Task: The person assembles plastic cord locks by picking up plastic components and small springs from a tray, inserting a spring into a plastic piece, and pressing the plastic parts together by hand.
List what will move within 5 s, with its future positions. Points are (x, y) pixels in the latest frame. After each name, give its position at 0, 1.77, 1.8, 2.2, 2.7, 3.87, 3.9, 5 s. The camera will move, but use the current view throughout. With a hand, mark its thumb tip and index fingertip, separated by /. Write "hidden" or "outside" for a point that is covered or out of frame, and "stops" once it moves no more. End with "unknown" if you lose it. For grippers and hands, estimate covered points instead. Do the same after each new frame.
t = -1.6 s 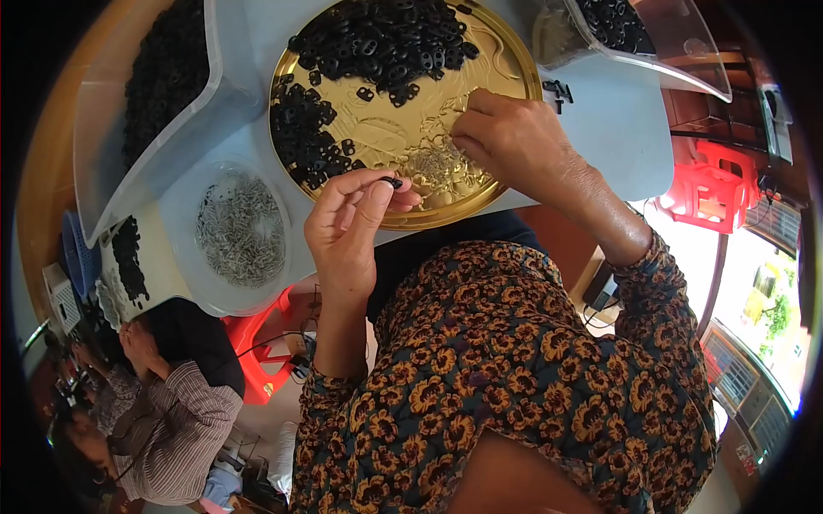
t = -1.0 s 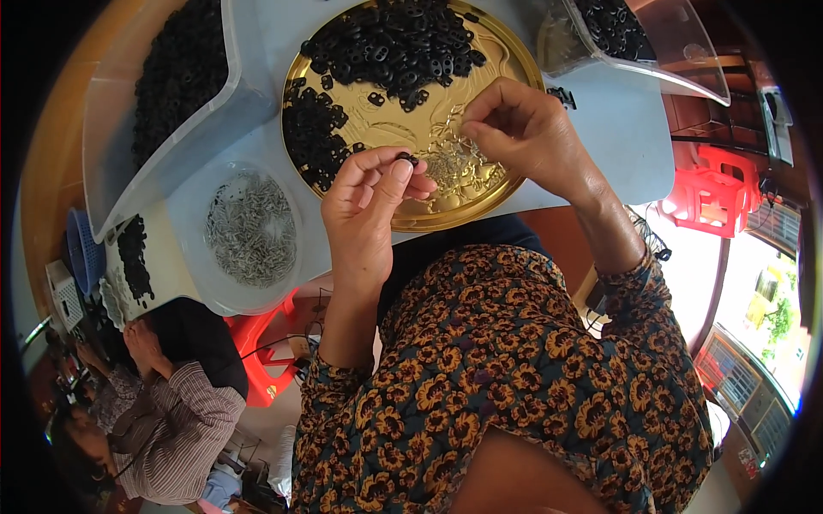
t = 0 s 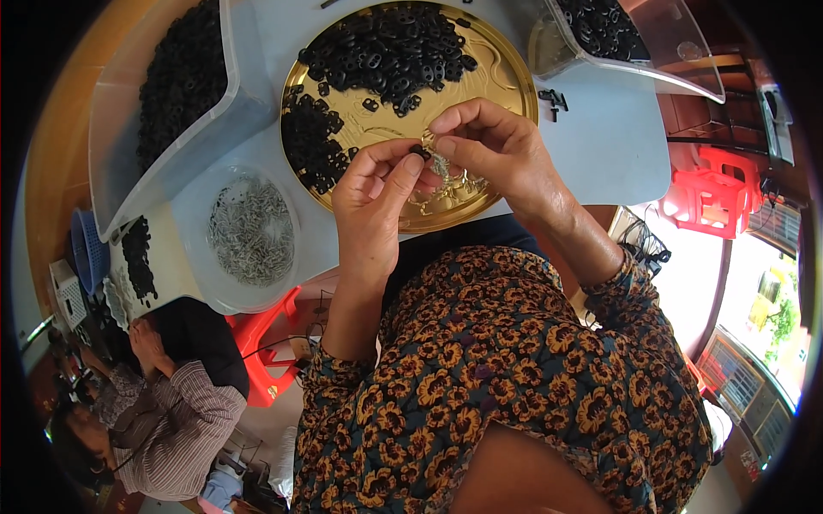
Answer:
right hand: (444, 145)/(435, 133) (437, 147)/(424, 123) (438, 146)/(425, 122) (448, 141)/(441, 120) (437, 150)/(430, 130) (459, 113)/(451, 100) (463, 100)/(456, 88) (455, 107)/(445, 100)

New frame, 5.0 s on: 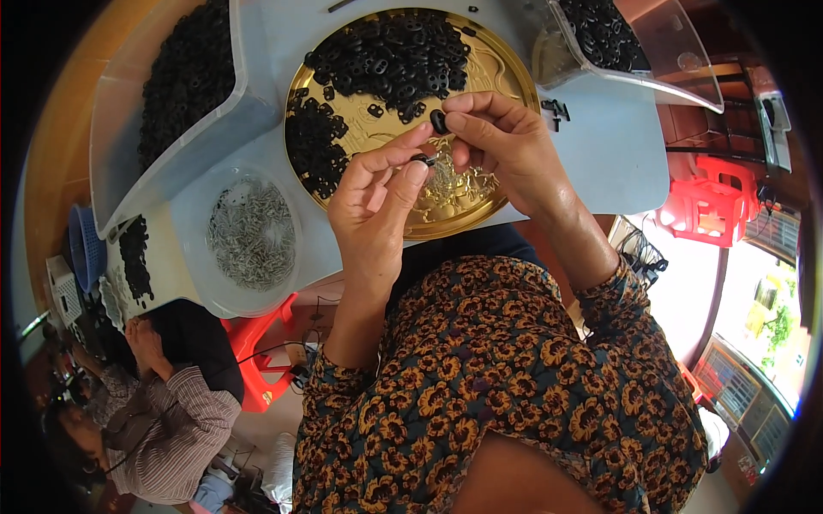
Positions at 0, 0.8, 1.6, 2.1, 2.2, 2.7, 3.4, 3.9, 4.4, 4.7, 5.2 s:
small black plastic cord lock plunger: (423, 159) (399, 160) (402, 159) (420, 165) (421, 164) (423, 152) (422, 162) (424, 157) (372, 181) (369, 179) (371, 169)
black oval cord lock housing: (438, 122) (421, 136) (427, 150) (434, 140) (435, 138) (423, 138) (421, 141) (380, 119) (380, 119) (383, 118) (387, 117)
small metal spring: (432, 157) (409, 158) (412, 156) (431, 161) (431, 161) (431, 149) hidden hidden hidden hidden (379, 166)
left hand: (418, 168)/(414, 151) (393, 168)/(392, 150) (388, 165)/(392, 146) (415, 174)/(409, 156) (419, 171)/(413, 154) (418, 159)/(420, 147) (419, 170)/(412, 151) (416, 159)/(414, 145) (364, 186)/(364, 173) (362, 183)/(360, 174) (363, 173)/(360, 156)
right hand: (459, 115)/(448, 108) (442, 148)/(430, 116) (441, 162)/(444, 140) (451, 148)/(445, 117) (449, 147)/(438, 121) (454, 140)/(436, 126) (443, 145)/(424, 134) (445, 132)/(429, 134) (408, 132)/(401, 123) (398, 127)/(380, 114) (398, 121)/(383, 105)

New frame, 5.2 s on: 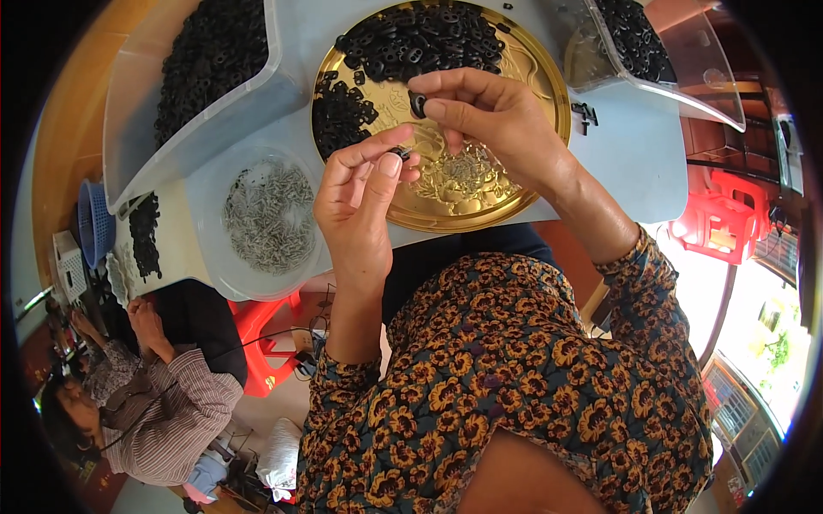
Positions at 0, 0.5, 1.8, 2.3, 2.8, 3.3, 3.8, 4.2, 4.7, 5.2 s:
small black plastic cord lock plunger: (399, 154) (413, 150) (425, 139) (432, 139) stops
black oval cord lock housing: (418, 104) (436, 121) (448, 136) (452, 126) (462, 117) (457, 123) (457, 125) (454, 126) (448, 129) (445, 130)
small metal spring: (408, 152) (421, 147) (433, 139) (440, 135) (450, 135) hidden hidden hidden hidden hidden
left hand: (391, 158)/(389, 141) (402, 155)/(403, 138) (415, 144)/(415, 127) (423, 142)/(423, 126) (434, 146)/(434, 129) (432, 139)/(429, 131) (434, 139)/(428, 132) (432, 139)/(429, 134) stops
right hand: (429, 109)/(414, 93) (450, 126)/(439, 104) (464, 144)/(453, 128) (466, 122)/(461, 104) (477, 117)/(468, 99) (481, 127)/(467, 109) (480, 133)/(468, 117) (472, 136)/(461, 114) (465, 136)/(456, 115) (461, 136)/(455, 118)

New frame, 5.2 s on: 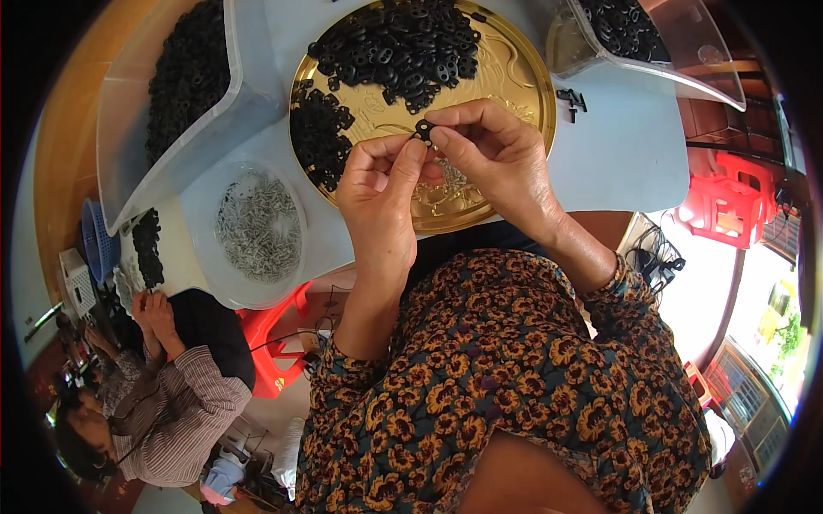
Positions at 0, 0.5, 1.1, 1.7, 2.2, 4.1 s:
small black plastic cord lock plunger: (418, 139) (414, 141) (418, 138) (427, 156) hidden hidden
black oval cord lock housing: (424, 130) (417, 134) (418, 130) (429, 147) (422, 161) (402, 129)
left hand: (415, 143)/(411, 140) (412, 146)/(408, 145) (413, 140)/(411, 135) (427, 166)/(419, 131) (437, 174)/(435, 146) unknown
right hand: (442, 135)/(435, 116) (432, 142)/(426, 128) (433, 130)/(425, 117) (453, 142)/(432, 105) (447, 157)/(431, 108) (430, 130)/(437, 116)

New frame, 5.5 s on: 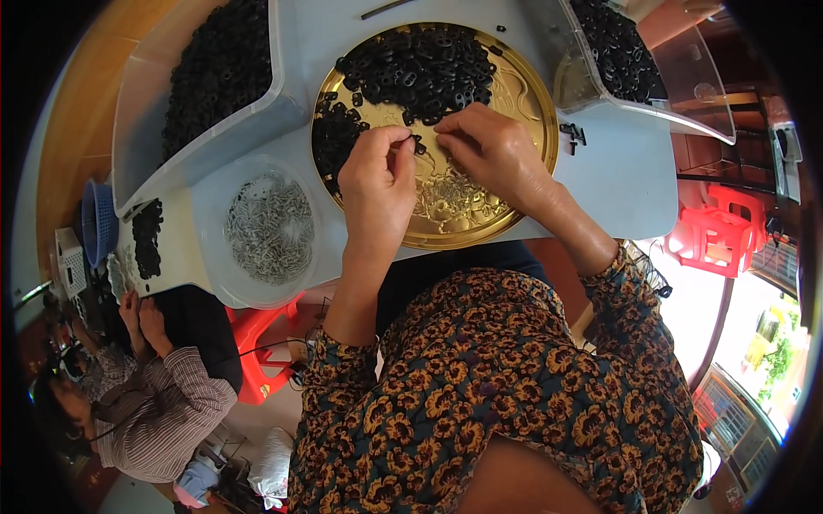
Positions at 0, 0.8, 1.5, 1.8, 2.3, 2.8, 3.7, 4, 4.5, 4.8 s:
small black plastic cord lock plunger: hidden hidden hidden hidden (439, 144) (435, 142) (433, 139) (410, 164) (408, 201) (410, 199)
left hand: (410, 142)/(405, 135) (393, 158)/(395, 132) (403, 170)/(403, 152) (418, 170)/(412, 152) (432, 146)/(434, 135) (426, 143)/(426, 135) (424, 140)/(423, 125) (402, 170)/(400, 150) (404, 209)/(407, 192) (407, 206)/(409, 191)
right hand: (448, 137)/(445, 127) (448, 113)/(444, 98) (447, 142)/(452, 134) (458, 140)/(462, 133) (452, 141)/(448, 135) (454, 149)/(453, 137) (459, 143)/(458, 131) (481, 148)/(480, 139) (480, 167)/(484, 161) (475, 153)/(479, 147)

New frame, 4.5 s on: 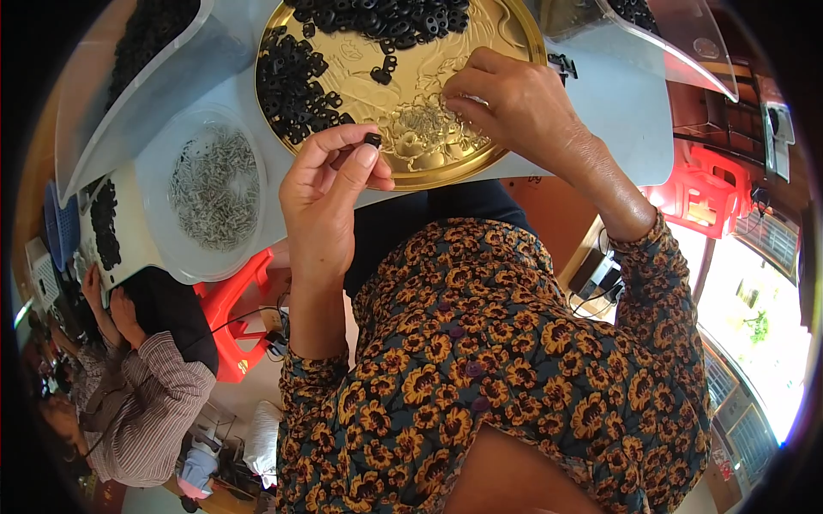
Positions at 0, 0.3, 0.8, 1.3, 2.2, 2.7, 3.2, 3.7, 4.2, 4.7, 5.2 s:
small black plastic cord lock plunger: (372, 140) (373, 138) (374, 131) (373, 116) (383, 90) (386, 89) (394, 94) (403, 100) (388, 82) (408, 108) (404, 101)
small metal spring: hidden hidden hidden hidden hidden (397, 88) (405, 93) (409, 99) stops
left hand: (366, 150)/(370, 130) (370, 146)/(373, 128) (369, 142)/(372, 124) (364, 121)/(373, 108) (375, 94)/(382, 84) (380, 95)/(381, 82) (385, 95)/(385, 89) (404, 102)/(401, 98) (386, 87)/(387, 77) (406, 114)/(403, 104) (403, 106)/(400, 100)
right hand: (459, 100)/(463, 93) (453, 84)/(457, 79) (442, 81)/(439, 74) (431, 76)/(429, 66) (416, 79)/(400, 55) (412, 82)/(400, 56) (421, 87)/(400, 44) (426, 97)/(391, 57) (440, 76)/(431, 48) (428, 104)/(420, 74) (424, 99)/(424, 83)

